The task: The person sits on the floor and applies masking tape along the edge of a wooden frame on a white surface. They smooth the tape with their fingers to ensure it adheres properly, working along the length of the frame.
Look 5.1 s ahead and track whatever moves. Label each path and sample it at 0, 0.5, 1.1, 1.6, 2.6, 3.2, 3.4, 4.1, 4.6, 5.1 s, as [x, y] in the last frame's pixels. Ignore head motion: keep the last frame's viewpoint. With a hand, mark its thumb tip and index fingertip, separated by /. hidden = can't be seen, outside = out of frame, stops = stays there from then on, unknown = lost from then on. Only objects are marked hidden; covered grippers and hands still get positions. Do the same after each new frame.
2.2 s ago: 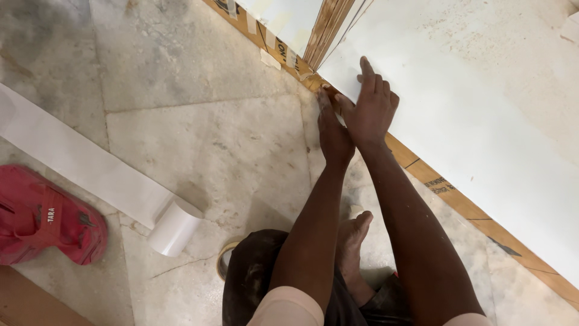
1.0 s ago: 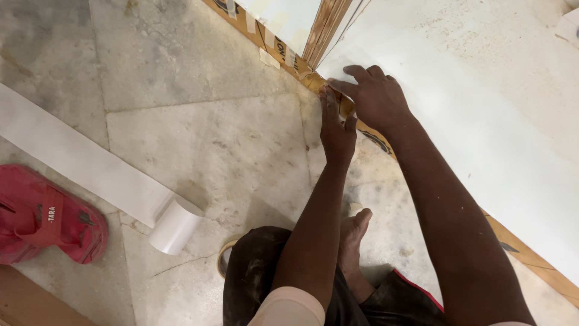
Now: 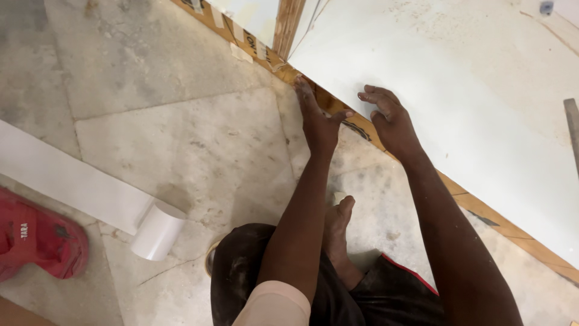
left hand: [354, 111]/[300, 79] [356, 109]/[301, 77] [346, 104]/[310, 81] [371, 128]/[313, 91] [376, 126]/[322, 97] [368, 127]/[322, 99] [376, 128]/[320, 97] [345, 98]/[291, 76] [322, 84]/[284, 68] [318, 83]/[287, 70]
right hand: [376, 116]/[361, 97] [418, 156]/[409, 136] [459, 210]/[493, 196] [446, 214]/[496, 207] [452, 205]/[477, 191] [412, 194]/[441, 184] [400, 172]/[433, 150] [372, 137]/[400, 103] [372, 138]/[401, 104] [375, 141]/[409, 101]

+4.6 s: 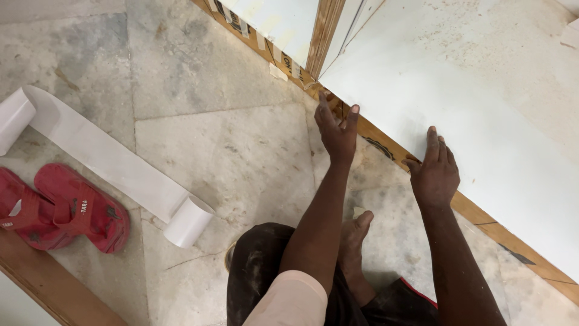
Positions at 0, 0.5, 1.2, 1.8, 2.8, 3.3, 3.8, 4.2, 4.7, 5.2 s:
left hand: [357, 107]/[321, 91] [352, 106]/[324, 93] outside outside outside outside outside outside outside outside
right hand: [404, 162]/[435, 130] [407, 165]/[444, 127] outside outside outside outside outside outside outside outside

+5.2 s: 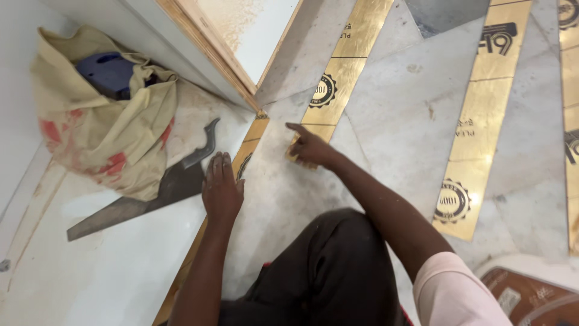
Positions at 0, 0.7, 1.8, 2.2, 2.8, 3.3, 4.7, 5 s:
left hand: [243, 181]/[225, 154] [239, 160]/[231, 140] [242, 159]/[231, 139] [245, 160]/[235, 140] stops
right hand: [293, 150]/[289, 124] [275, 134]/[273, 120] [287, 135]/[287, 122] [281, 138]/[282, 129] [277, 118]/[269, 104] [279, 114]/[268, 107] stops

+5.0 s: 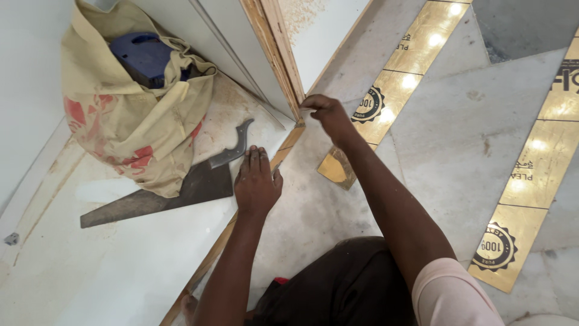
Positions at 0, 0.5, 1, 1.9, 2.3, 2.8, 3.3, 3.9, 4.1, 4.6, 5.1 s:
left hand: [275, 170]/[260, 149] [277, 168]/[260, 147] [278, 168]/[259, 147] [279, 165]/[259, 144] [278, 164]/[260, 142] [280, 163]/[260, 140] [280, 162]/[259, 139] [281, 161]/[259, 139] [281, 160]/[259, 138] [279, 160]/[256, 139] [282, 165]/[259, 143]
right hand: [315, 116]/[300, 104] [308, 112]/[299, 103] [313, 115]/[296, 104] [308, 118]/[293, 104] [318, 114]/[305, 95] [304, 130]/[307, 88] [290, 120]/[303, 82] [301, 102]/[315, 72] [309, 110]/[322, 78] [301, 116]/[293, 90] [301, 119]/[307, 85]

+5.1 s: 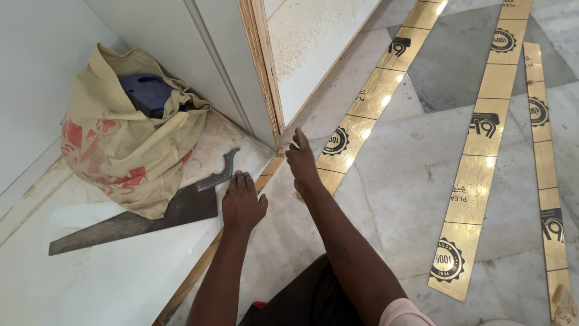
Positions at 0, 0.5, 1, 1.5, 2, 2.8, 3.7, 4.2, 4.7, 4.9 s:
beige cloth tool bag with red print: [133, 134] [133, 134] [133, 134] [133, 134] [133, 134] [133, 134] [133, 134] [133, 134] [167, 91] [163, 90]
hand saw: [158, 222] [158, 222] [158, 222] [158, 222] [158, 222] [158, 222] [157, 202] [165, 190] stops
pencil: [257, 146] [257, 146] [257, 146] [257, 146] [257, 146] [257, 146] [257, 146] [242, 120] [230, 100] [221, 95]
left hand: [263, 195]/[245, 173] [265, 194]/[247, 171] [268, 189]/[250, 164] [269, 192]/[251, 165] [260, 188]/[252, 165] [259, 185]/[256, 171] [246, 174]/[230, 158] [275, 147]/[277, 128] [225, 132]/[227, 124] [227, 125]/[227, 119]
right hand: [285, 156]/[293, 130] [299, 148]/[303, 133] [286, 149]/[299, 122] [289, 129]/[298, 119] [319, 149]/[322, 144] [268, 192]/[283, 172] [281, 177]/[274, 149] [297, 145]/[298, 126] [302, 141]/[303, 128] [303, 142]/[303, 131]

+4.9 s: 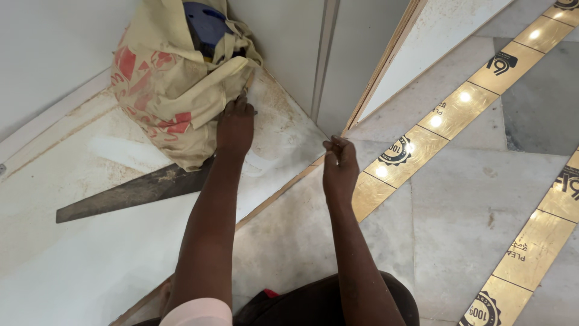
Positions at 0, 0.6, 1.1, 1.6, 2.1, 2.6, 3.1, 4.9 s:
beige cloth tool bag with red print: [181, 80] [213, 85] stops
pencil: [248, 83] [246, 113] hidden hidden hidden hidden hidden hidden
left hand: [249, 116]/[250, 109] [327, 169]/[332, 142] [298, 136]/[292, 103] [322, 113]/[329, 88] [346, 165]/[349, 137] [322, 166]/[323, 131] [315, 160]/[307, 120] outside
right hand: [333, 152]/[335, 139] [364, 143]/[368, 126] [396, 137]/[410, 119] [461, 132]/[478, 112] [432, 139]/[443, 121] [425, 146]/[434, 128] [417, 156]/[425, 139] unknown

